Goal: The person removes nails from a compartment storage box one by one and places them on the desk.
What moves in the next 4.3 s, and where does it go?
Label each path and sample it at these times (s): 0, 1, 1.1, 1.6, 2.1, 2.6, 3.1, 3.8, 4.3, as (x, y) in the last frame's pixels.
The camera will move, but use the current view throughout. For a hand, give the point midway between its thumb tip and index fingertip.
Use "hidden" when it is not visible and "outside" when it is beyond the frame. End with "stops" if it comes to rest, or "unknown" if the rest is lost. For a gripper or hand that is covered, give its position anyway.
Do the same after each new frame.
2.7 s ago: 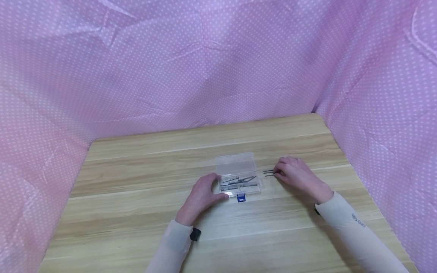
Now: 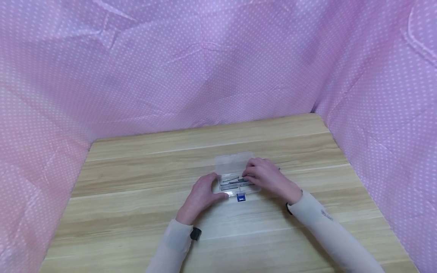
long steel nail: hidden hidden hidden hidden hidden (239, 178) (241, 176) (248, 176) (254, 175)
right hand: (243, 180) (241, 182) (241, 182) (242, 183) (242, 180) (243, 178) (246, 178) (252, 177) (256, 177)

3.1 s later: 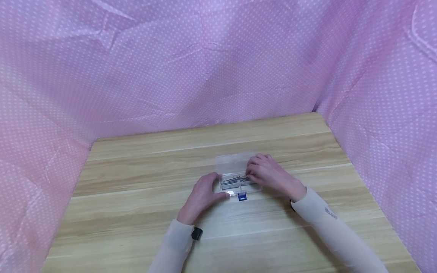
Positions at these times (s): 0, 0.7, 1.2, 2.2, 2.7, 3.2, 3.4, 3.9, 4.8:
long steel nail: (242, 177) (249, 176) (255, 175) (262, 175) (265, 175) (269, 176) (272, 176) (274, 176) (275, 176)
right hand: (247, 178) (253, 177) (258, 177) (268, 177) (272, 177) (277, 177) (279, 177) (282, 178) (283, 178)

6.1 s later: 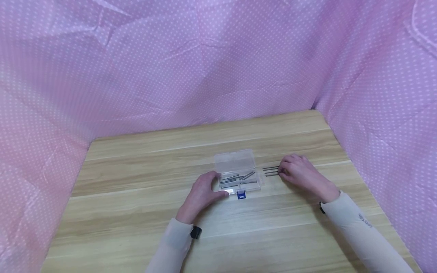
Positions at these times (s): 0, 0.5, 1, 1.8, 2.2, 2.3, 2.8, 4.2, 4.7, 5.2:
right hand: (281, 175) (281, 176) (279, 174) (270, 176) (265, 179) (263, 180) (255, 184) (249, 186) stops

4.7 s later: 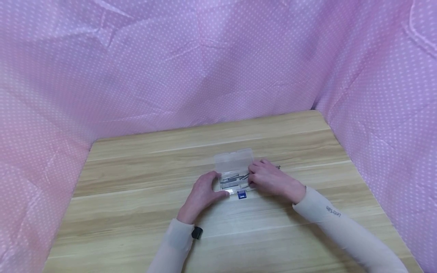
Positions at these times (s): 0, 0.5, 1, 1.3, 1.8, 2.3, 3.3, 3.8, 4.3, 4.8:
long steel nail: (248, 183) (249, 183) (250, 182) (252, 180) (258, 179) (263, 178) (272, 177) stops
right hand: (250, 186) (252, 184) (252, 184) (253, 183) (258, 182) (265, 181) (275, 179) stops

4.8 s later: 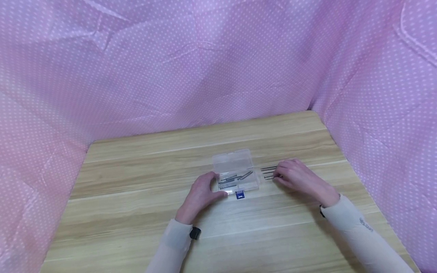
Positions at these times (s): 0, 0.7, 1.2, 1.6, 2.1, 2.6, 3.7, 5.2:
right hand: (275, 180) (275, 179) (275, 180) (275, 180) (275, 178) (277, 170) (252, 175) (243, 176)

